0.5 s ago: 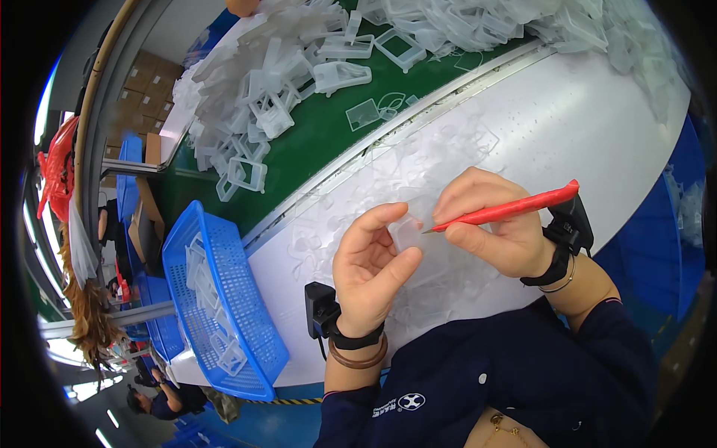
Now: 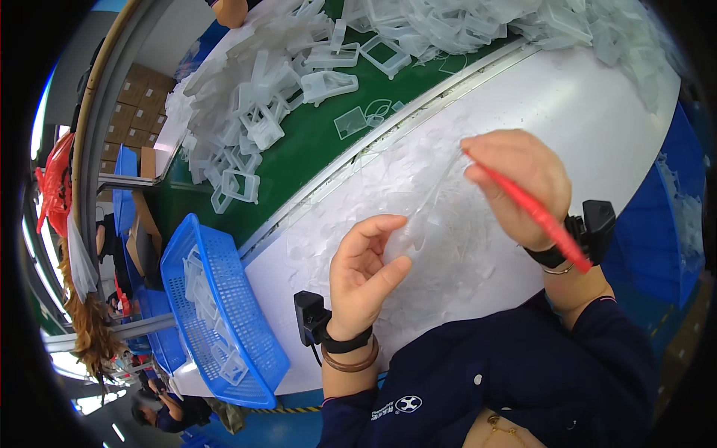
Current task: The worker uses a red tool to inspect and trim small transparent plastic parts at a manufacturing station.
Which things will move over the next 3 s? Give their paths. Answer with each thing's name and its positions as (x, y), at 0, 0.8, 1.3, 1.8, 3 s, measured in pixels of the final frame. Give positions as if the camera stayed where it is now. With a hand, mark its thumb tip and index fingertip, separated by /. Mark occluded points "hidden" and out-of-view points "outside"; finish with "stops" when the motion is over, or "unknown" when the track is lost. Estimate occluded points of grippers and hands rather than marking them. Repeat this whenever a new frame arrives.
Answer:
red pen-shaped trimming knife: (529, 207) (501, 166) (481, 227) (480, 230) (462, 214)
small translucent plastic part: (403, 240) (370, 246) (388, 258) (393, 258) (368, 221)
left hand: (405, 261)/(391, 215) (396, 250)/(376, 218) (406, 257)/(394, 240) (410, 257)/(400, 246) (370, 256)/(335, 230)
right hand: (456, 183)/(466, 165) (463, 177)/(461, 175) (422, 255)/(417, 244) (419, 258)/(416, 244) (414, 242)/(408, 236)

